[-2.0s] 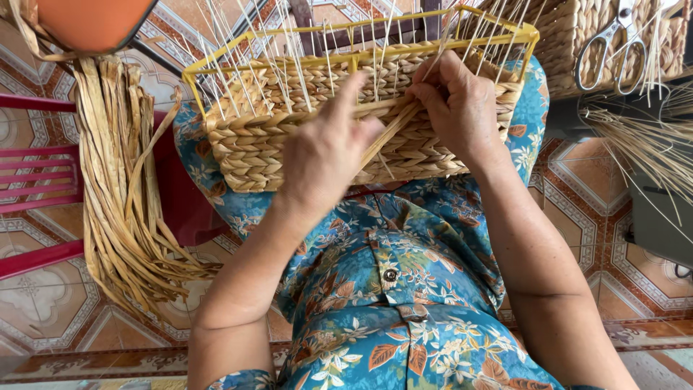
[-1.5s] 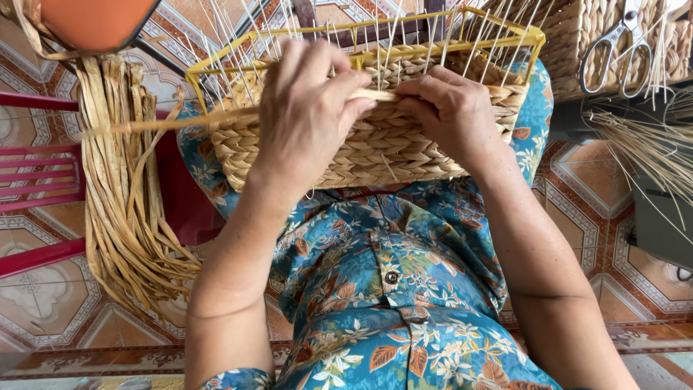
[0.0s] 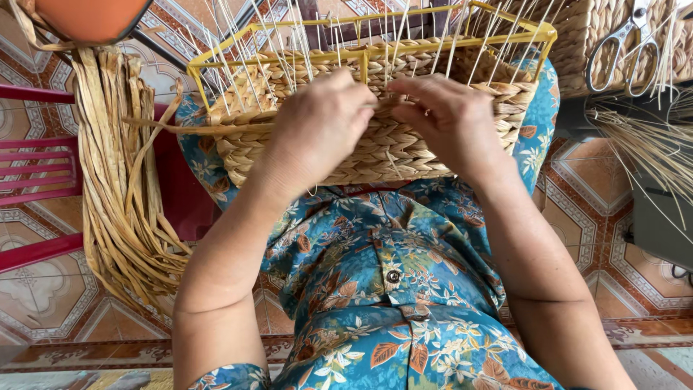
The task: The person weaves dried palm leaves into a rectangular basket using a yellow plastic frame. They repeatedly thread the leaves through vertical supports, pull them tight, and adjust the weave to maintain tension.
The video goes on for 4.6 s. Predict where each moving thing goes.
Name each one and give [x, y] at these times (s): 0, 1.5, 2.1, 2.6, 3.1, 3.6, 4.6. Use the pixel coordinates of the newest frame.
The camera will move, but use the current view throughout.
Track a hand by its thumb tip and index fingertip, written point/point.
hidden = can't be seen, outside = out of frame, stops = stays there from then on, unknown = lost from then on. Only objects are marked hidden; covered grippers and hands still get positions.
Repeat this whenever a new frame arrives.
woven basket with yellow frame: [370, 105] [375, 118] [392, 102] [381, 103] stops
dried palm leaf strip: [254, 128] [331, 141] [331, 141] [331, 141] [331, 141] [331, 141] [276, 146]
dried palm leaf strip: [142, 154] [142, 154] [148, 164] [116, 125] [243, 165] [276, 137] [277, 126]
left hand: [372, 108]/[367, 104] [216, 140]/[215, 127] [164, 144]/[147, 140] [119, 135]/[123, 130] [248, 169]/[239, 151] [361, 168]/[363, 143] [395, 113]/[392, 99]
right hand: [399, 106]/[398, 91] [519, 59]/[516, 57] [535, 92]/[531, 95] [500, 106]/[491, 107] [407, 131]/[411, 122] [380, 161]/[382, 158] [410, 121]/[422, 116]

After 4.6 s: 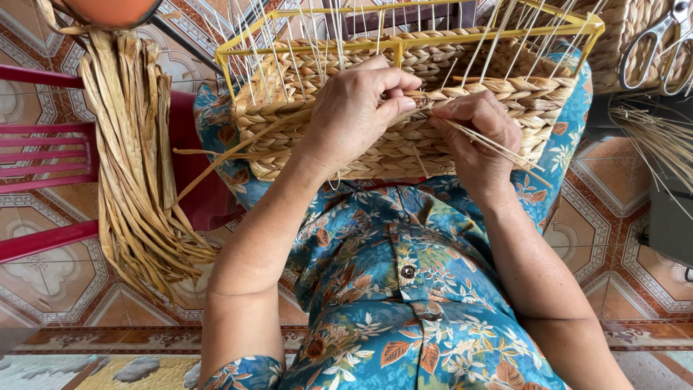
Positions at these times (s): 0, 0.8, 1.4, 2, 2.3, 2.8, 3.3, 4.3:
dried palm leaf strip: [287, 139] [299, 160] [240, 135] [283, 133] [310, 132] [363, 130] [331, 159] [331, 159]
dried palm leaf strip: [292, 119] [288, 117] [334, 35] [398, 24] [429, 24] [456, 51] [377, 68] [271, 108]
left hand: [414, 110]/[412, 94] [399, 125]/[410, 86] [388, 107]/[367, 88] [383, 86]/[381, 86] [388, 66]/[393, 68] [354, 86]/[344, 84] [318, 82]/[325, 81] [262, 149]/[279, 174]
right hand: [430, 118]/[443, 113] [428, 69]/[436, 69] [403, 82]/[408, 73] [420, 92]/[411, 71] [414, 104]/[401, 83] [419, 102]/[414, 89] [519, 104]/[517, 99] [440, 104]/[440, 82]

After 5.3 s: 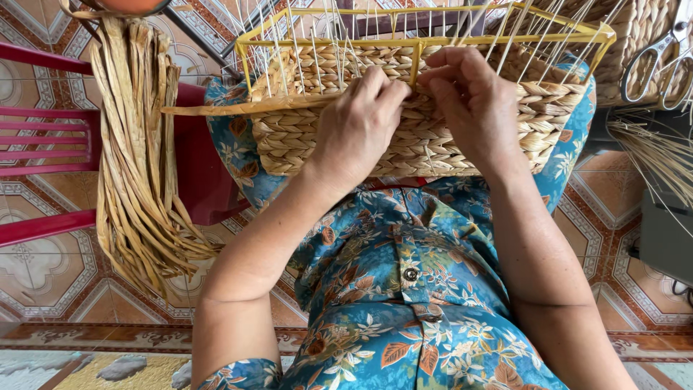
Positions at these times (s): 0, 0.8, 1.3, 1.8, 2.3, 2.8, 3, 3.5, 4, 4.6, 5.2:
woven basket with yellow frame: [420, 97] [420, 95] [419, 95] [417, 91] [422, 93] [421, 93] [425, 96] [451, 96] [457, 89] stops
dried palm leaf strip: [403, 95] [285, 48] [410, 10] [379, 12] [278, 75] [198, 120] [273, 113] [332, 104] [311, 106] [306, 117] [288, 127]
dried palm leaf strip: [284, 104] [280, 88] [282, 84] [266, 131] [269, 175] [309, 150] [330, 159] [330, 159] [330, 159] [289, 136] [371, 19]
left hand: [401, 104]/[401, 91] [379, 78]/[371, 86] [392, 82]/[383, 86] [390, 69]/[383, 63] [371, 92]/[353, 59] [282, 109]/[279, 104] [212, 92]/[208, 81] [292, 127]/[294, 131] [252, 128]/[249, 128] [389, 102]/[397, 87] [397, 84]/[389, 95]
right hand: [438, 73]/[437, 60] [398, 83]/[406, 70] [416, 77]/[418, 64] [411, 71]/[413, 63] [399, 84]/[390, 73] [407, 77]/[414, 72] [607, 66]/[601, 67] [604, 108]/[603, 91] [480, 89]/[490, 66] [463, 53]/[465, 53] [419, 77]/[427, 70]

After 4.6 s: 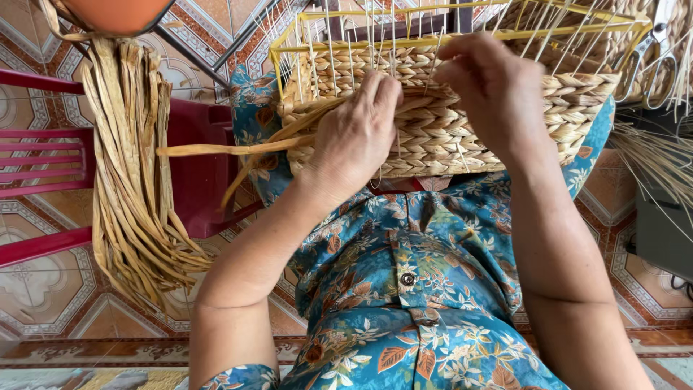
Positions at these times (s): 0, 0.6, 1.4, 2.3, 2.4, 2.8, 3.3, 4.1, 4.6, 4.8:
dried palm leaf strip: [295, 127] [279, 136] [285, 134] [336, 129] [330, 138] [347, 106] [347, 22] [258, 64] [261, 101] [195, 111]
dried palm leaf strip: [281, 145] [356, 29] [424, 28] [341, 106] [311, 106] [347, 100] [259, 117] [344, 124] [257, 153] [324, 102]
left hand: [378, 108]/[385, 93] [385, 90]/[377, 101] [410, 92]/[406, 90] [324, 119]/[312, 121] [324, 91]/[300, 75] [331, 115]/[330, 113] [371, 79]/[378, 77] [338, 98]/[321, 71] [341, 114]/[353, 88] [315, 109]/[317, 96]
right hand: [446, 58]/[448, 58] [405, 83]/[413, 76] [419, 67]/[419, 65] [395, 70]/[403, 68] [393, 70]/[403, 69] [380, 102]/[378, 83] [396, 80]/[398, 72] [374, 87]/[375, 83] [401, 49]/[397, 58] [360, 102]/[358, 81]

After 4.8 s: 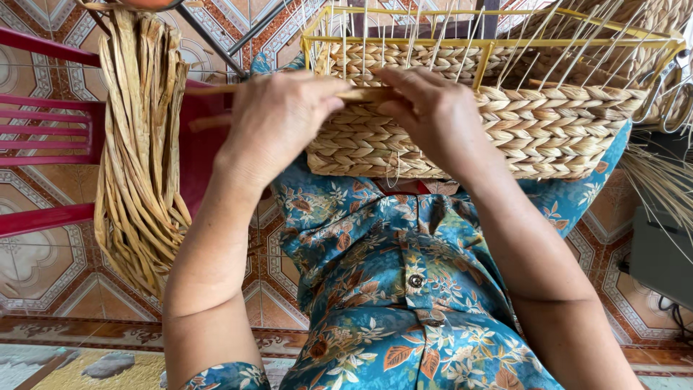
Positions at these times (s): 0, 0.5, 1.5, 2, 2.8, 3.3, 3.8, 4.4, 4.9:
dried palm leaf strip: [222, 90] [276, 82] [259, 138] [286, 41] [314, 100] [263, 116] [216, 146] [335, 113] [334, 111]
dried palm leaf strip: [352, 95] [400, 43] [274, 107] [214, 115] [334, 114] [351, 104] [281, 41] [273, 89] [255, 108]
left hand: [342, 101]/[345, 88] [383, 78]/[383, 75] [347, 119]/[336, 104] [350, 89]/[331, 84] [331, 101]/[306, 58] [342, 140]/[342, 94] [340, 77]/[317, 77] [313, 97]/[299, 74] [322, 134]/[305, 109]
right hand: [389, 99]/[389, 78] [404, 75]/[411, 69] [409, 54]/[408, 57] [369, 80]/[371, 75] [365, 84]/[364, 80] [378, 62]/[384, 56] [355, 79]/[359, 73] [355, 85]/[355, 78] [362, 54]/[367, 57]

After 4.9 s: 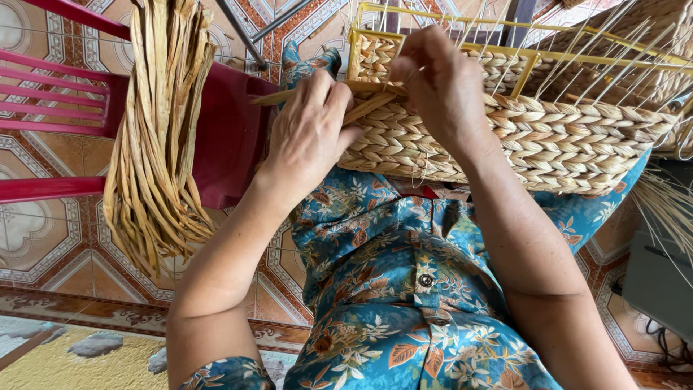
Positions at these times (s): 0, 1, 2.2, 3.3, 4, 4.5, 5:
woven basket with yellow frame: [509, 106] [507, 106] [508, 106] [510, 109] [490, 104] stops
dried palm leaf strip: [366, 107] [368, 25] [334, 92] [359, 34] [308, 63] stops
dried palm leaf strip: [287, 95] hidden [329, 96] [326, 125] [315, 148] stops
dried palm leaf strip: hidden hidden hidden hidden hidden [162, 110] [185, 72]
left hand: [350, 129]/[339, 101] [358, 57]/[363, 68] [328, 96]/[322, 82] [343, 62]/[352, 53] [223, 78]/[220, 66] [176, 105]/[162, 107] [181, 106]/[181, 98]
right hand: [401, 53]/[405, 56] [385, 71]/[388, 63] [357, 85]/[355, 76] [361, 85]/[352, 67] [465, 106]/[453, 100] [487, 125]/[477, 125] [463, 124]/[462, 105]

